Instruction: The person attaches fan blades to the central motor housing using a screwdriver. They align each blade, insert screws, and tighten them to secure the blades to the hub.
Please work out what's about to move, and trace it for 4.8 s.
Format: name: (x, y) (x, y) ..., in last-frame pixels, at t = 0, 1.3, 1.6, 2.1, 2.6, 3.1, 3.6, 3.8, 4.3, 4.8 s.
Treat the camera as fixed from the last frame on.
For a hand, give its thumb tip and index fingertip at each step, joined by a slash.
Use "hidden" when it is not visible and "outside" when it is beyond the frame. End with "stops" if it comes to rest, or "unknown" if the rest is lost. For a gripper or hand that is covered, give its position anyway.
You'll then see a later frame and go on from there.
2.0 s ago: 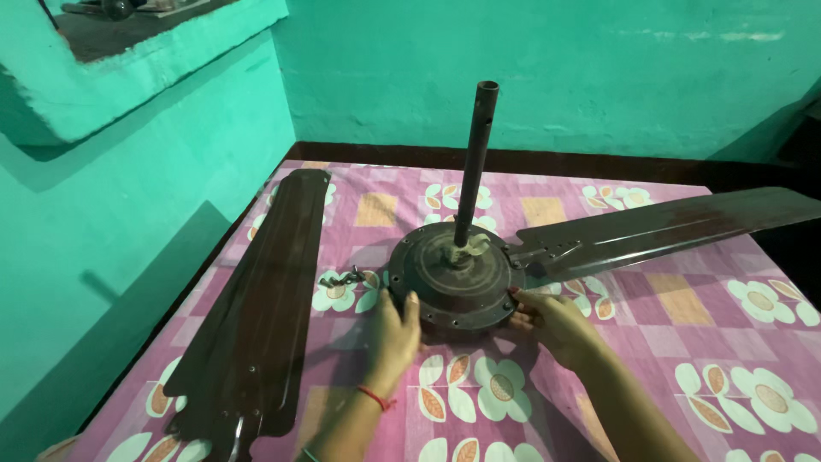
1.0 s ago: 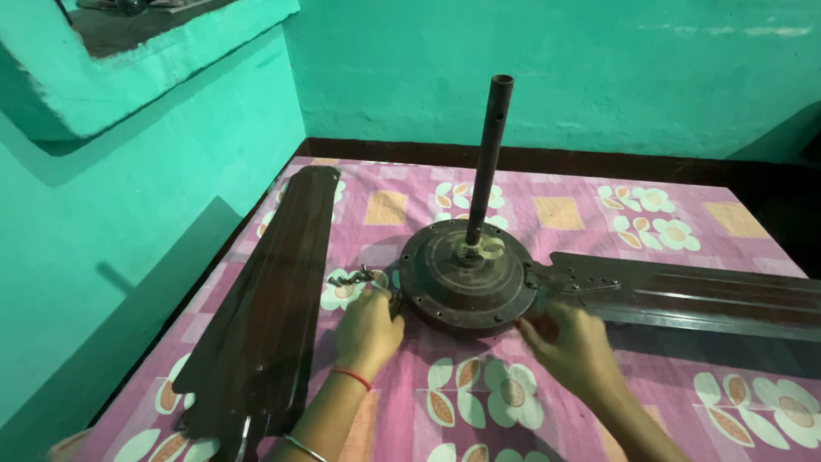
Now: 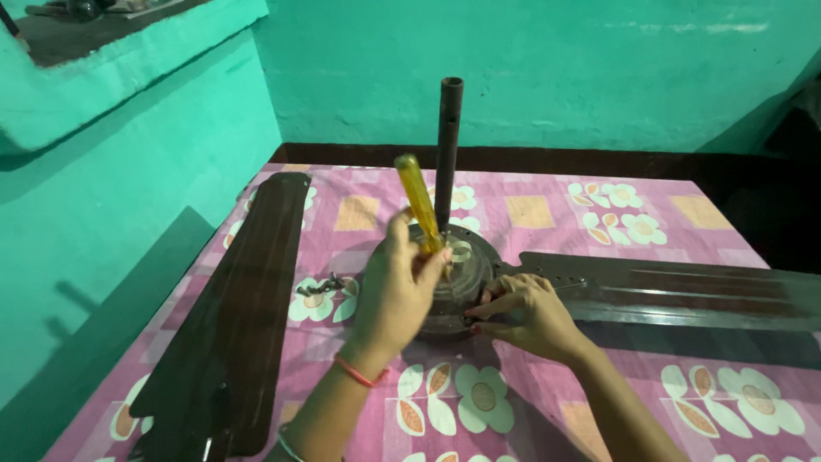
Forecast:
brown ceiling fan motor with downrod and attached blade: (453, 273) (438, 280) stops
yellow-handled screwdriver: (425, 216) (457, 241) (461, 241) (468, 236) (470, 230) (480, 220) (480, 220) (483, 223) (488, 224) (504, 225)
left hand: (444, 248)/(418, 211) (466, 273)/(434, 175) (469, 274)/(444, 174) (489, 247)/(465, 173) (498, 228)/(490, 165) (492, 222)/(501, 162) (497, 217)/(487, 166) (503, 218)/(496, 165) (513, 221)/(502, 173) (521, 229)/(521, 166)

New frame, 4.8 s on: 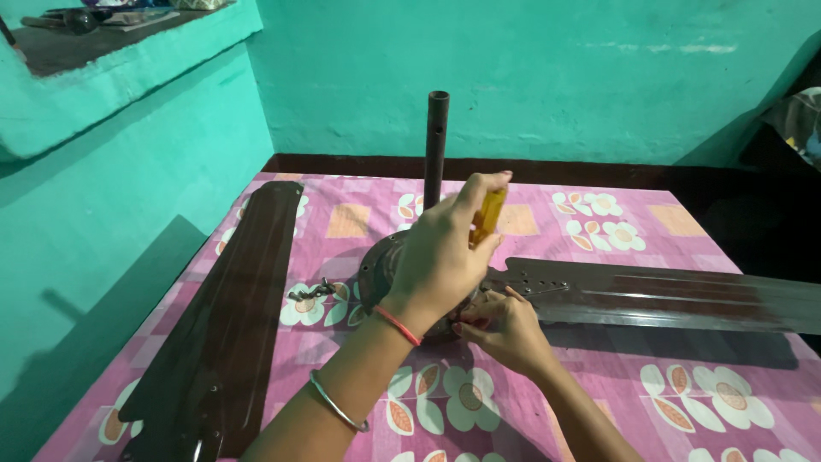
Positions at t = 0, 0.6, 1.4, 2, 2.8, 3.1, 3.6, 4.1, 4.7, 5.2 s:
yellow-handled screwdriver: (485, 228) (480, 239) (475, 235) (478, 237) (480, 252) (477, 241) (464, 227) (491, 214) stops
left hand: (501, 232)/(500, 173) (499, 236)/(498, 179) (491, 239)/(488, 173) (497, 234)/(490, 175) (491, 253)/(498, 186) (467, 266)/(460, 199) (452, 333)/(438, 281) stops
right hand: (460, 330)/(460, 320) (460, 333)/(461, 318) (465, 335)/(462, 320) (463, 333)/(461, 318) (492, 269)/(483, 282) (466, 237)/(485, 180) (447, 224)/(464, 160) (479, 217)/(503, 154) (464, 214)/(499, 150) (467, 218)/(496, 156)

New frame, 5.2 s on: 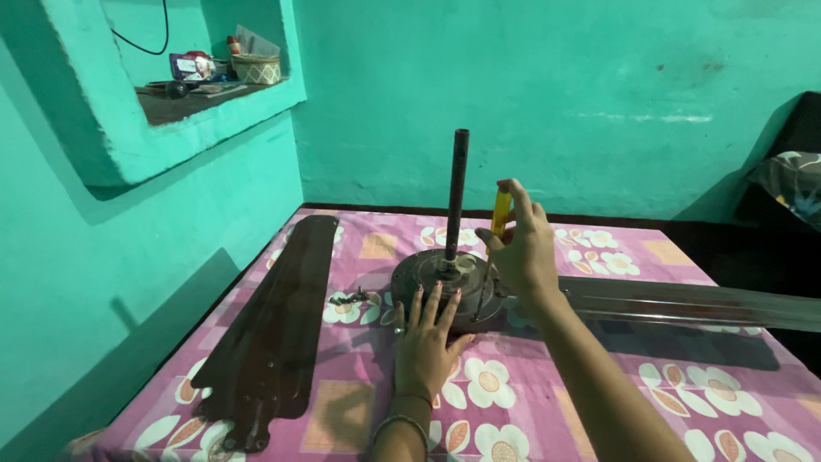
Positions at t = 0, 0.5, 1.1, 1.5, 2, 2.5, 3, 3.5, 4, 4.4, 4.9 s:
yellow-handled screwdriver: (498, 228) (492, 228) (496, 232) (499, 232) (499, 230) (513, 237) (504, 238) (500, 239) (497, 233) stops
left hand: (472, 338)/(457, 289) (472, 338)/(458, 289) (472, 339)/(458, 291) (452, 311)/(429, 278) (437, 294)/(427, 289) (430, 306)/(424, 285) stops
right hand: (483, 233)/(505, 184) (485, 236)/(499, 178) (481, 228)/(500, 181) (490, 230)/(504, 180) (496, 235)/(510, 181) (504, 237)/(524, 184) (487, 236)/(518, 182) (484, 237)/(509, 186) (487, 234)/(516, 180) (484, 238)/(505, 182) (483, 231)/(498, 179)

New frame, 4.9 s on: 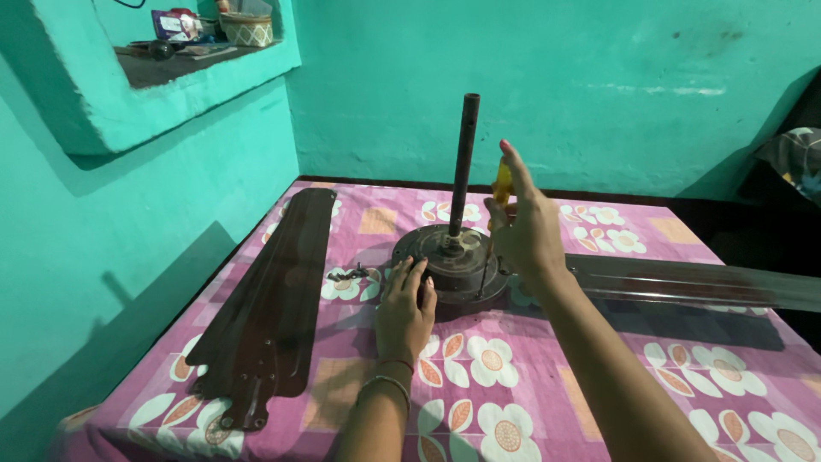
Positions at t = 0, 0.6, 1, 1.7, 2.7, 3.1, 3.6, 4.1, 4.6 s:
yellow-handled screwdriver: (499, 205) (496, 208) (496, 207) (503, 212) (505, 208) (506, 212) (502, 214) (517, 213) (515, 213)
right hand: (490, 204)/(508, 149) (488, 204)/(504, 151) (485, 204)/(501, 155) (490, 207)/(514, 151) (495, 215)/(521, 159) (495, 209)/(524, 163) (491, 216)/(517, 157) (511, 213)/(542, 154) (508, 214)/(536, 149)

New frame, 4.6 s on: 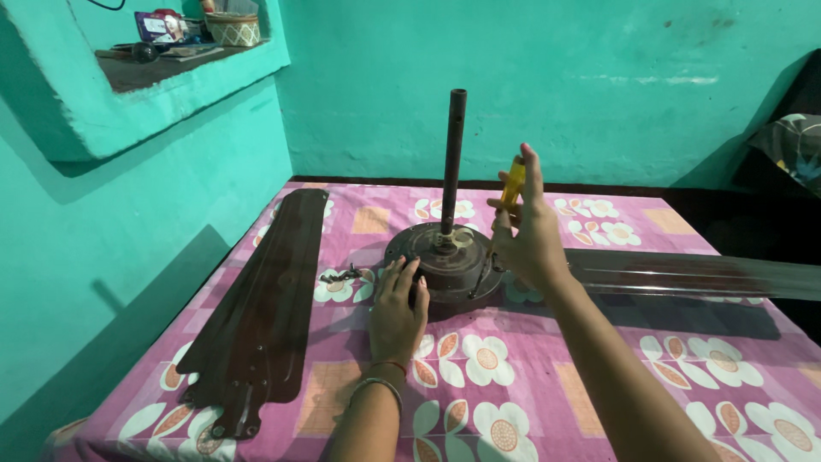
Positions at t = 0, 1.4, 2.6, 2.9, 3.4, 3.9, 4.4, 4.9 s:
yellow-handled screwdriver: (507, 207) hidden (534, 327) stops
small metal screw: (471, 295) (471, 295) (475, 289) (464, 279) (338, 267) hidden hidden hidden
left hand: (421, 281)/(415, 258) (453, 290)/(453, 285) (474, 285)/(473, 280) (462, 276)/(460, 270) (339, 262)/(337, 260) (330, 274)/(328, 277) (321, 269)/(319, 273) (335, 260)/(334, 260)
right hand: (499, 208)/(525, 141) (513, 324)/(494, 308) (487, 310)/(483, 284) (484, 311)/(478, 287) (475, 297)/(468, 284) (369, 278)/(364, 270) (351, 285)/(352, 282) (380, 272)/(373, 263)

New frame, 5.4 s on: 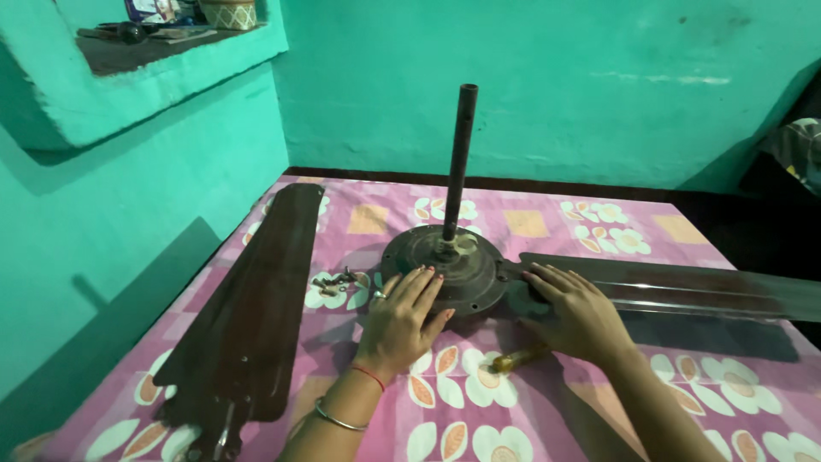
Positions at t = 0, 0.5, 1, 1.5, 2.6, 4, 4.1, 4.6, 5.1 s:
yellow-handled screwdriver: (523, 357) (523, 357) (525, 353) (497, 256) (517, 191) (528, 185) (528, 186) (534, 189) (517, 183)
left hand: (449, 309)/(437, 274) (473, 343)/(464, 316) (516, 365)/(503, 351) (503, 241)/(494, 227) (521, 195)/(516, 134) (536, 196)/(532, 133) (536, 195)/(533, 132) (535, 192)/(541, 136) (529, 189)/(520, 131)
right hand: (528, 322)/(529, 271) (557, 312)/(527, 276) (554, 320)/(530, 280) (520, 337)/(515, 279) (534, 317)/(519, 275) (525, 330)/(517, 275) (519, 333)/(516, 271) (518, 326)/(510, 266) (520, 324)/(508, 265)

